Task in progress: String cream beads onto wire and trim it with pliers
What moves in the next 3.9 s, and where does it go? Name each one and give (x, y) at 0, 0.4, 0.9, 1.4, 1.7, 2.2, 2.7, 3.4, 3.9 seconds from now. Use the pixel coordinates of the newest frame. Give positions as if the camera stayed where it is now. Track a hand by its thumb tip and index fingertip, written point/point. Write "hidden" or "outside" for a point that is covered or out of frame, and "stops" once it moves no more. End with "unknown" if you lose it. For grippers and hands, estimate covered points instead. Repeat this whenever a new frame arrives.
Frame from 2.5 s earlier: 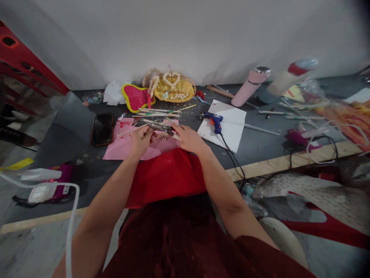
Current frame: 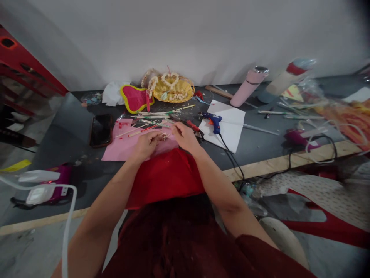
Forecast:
left hand: (160, 136)/(164, 138) (159, 141)/(166, 141) (158, 134)/(162, 135) (152, 129)/(156, 128) (152, 130)/(154, 128) (155, 131)/(155, 129) (159, 136)/(163, 134) (162, 136)/(163, 139) (163, 136)/(163, 139)
right hand: (173, 127)/(172, 130) (165, 133)/(166, 142) (168, 129)/(167, 138) (174, 136)/(165, 131) (177, 136)/(169, 131) (171, 136)/(169, 135) (167, 135)/(164, 134) (166, 136)/(163, 132) (166, 136)/(163, 136)

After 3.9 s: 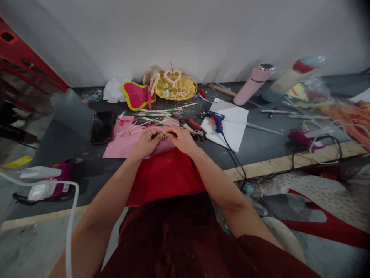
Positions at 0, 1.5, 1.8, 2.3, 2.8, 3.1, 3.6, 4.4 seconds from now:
left hand: (164, 134)/(165, 137) (167, 137)/(166, 140) (166, 135)/(167, 138) (165, 136)/(167, 137) (165, 135)/(166, 134) (164, 136)/(166, 135) (164, 136)/(165, 135) (158, 129)/(158, 132)
right hand: (168, 134)/(165, 134) (170, 134)/(167, 134) (172, 132)/(168, 132) (168, 134)/(167, 137) (169, 132)/(169, 135) (168, 132)/(168, 135) (168, 132)/(167, 134) (186, 129)/(188, 125)

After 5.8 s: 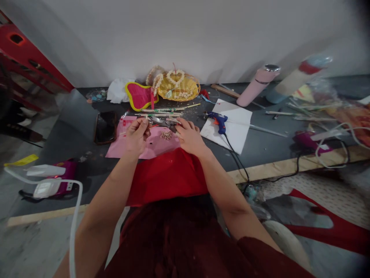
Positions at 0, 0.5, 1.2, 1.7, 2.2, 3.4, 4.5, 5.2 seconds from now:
red-handled cutting pliers: (168, 122) (167, 124) (167, 126) (167, 127) (166, 127) (166, 127) (168, 128) (181, 122)
left hand: (148, 120)/(148, 123) (156, 125)/(155, 128) (156, 126)/(157, 130) (157, 129)/(158, 131) (157, 129)/(157, 133) (158, 128)/(158, 133) stops
right hand: (177, 136)/(173, 130) (179, 137)/(173, 130) (178, 136)/(173, 123) (181, 139)/(173, 123) (180, 140)/(172, 123) (175, 137)/(175, 137) (177, 138)/(174, 135) (183, 132)/(185, 130)

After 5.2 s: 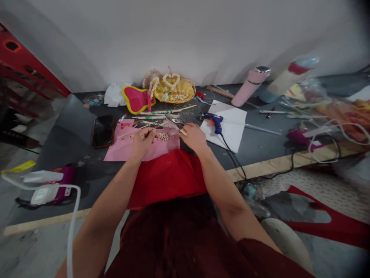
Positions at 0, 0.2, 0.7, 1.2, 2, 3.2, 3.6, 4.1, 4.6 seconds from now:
red-handled cutting pliers: (178, 124) (180, 124) (180, 126) (189, 129) stops
left hand: (156, 131)/(158, 134) (157, 132)/(159, 134) (158, 136)/(160, 134) (158, 134)/(160, 132) (165, 136)/(166, 137) (166, 138)/(167, 138) (168, 137)/(166, 136) (166, 137)/(165, 137) (158, 132)/(158, 134)
right hand: (180, 134)/(182, 132) (181, 134)/(184, 131) (181, 133)/(184, 128) (174, 136)/(172, 137) (166, 135)/(166, 133) (169, 134)/(169, 135) (169, 133)/(169, 135) (167, 134)/(168, 136) (172, 135)/(168, 133)

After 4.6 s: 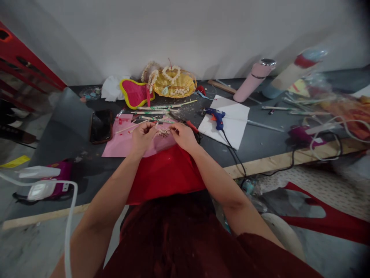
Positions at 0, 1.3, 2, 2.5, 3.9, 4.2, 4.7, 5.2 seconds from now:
red-handled cutting pliers: (187, 123) (177, 108) (164, 123) (163, 124) stops
left hand: (157, 128)/(157, 129) (149, 122)/(148, 124) (147, 120)/(147, 123) (153, 124)/(153, 127) (153, 125)/(153, 127) (153, 125)/(153, 126) (153, 125)/(152, 130) (154, 125)/(150, 129)
right hand: (172, 130)/(167, 128) (178, 130)/(174, 121) (179, 138)/(169, 127) (178, 138)/(171, 125) (179, 139)/(169, 121) stops

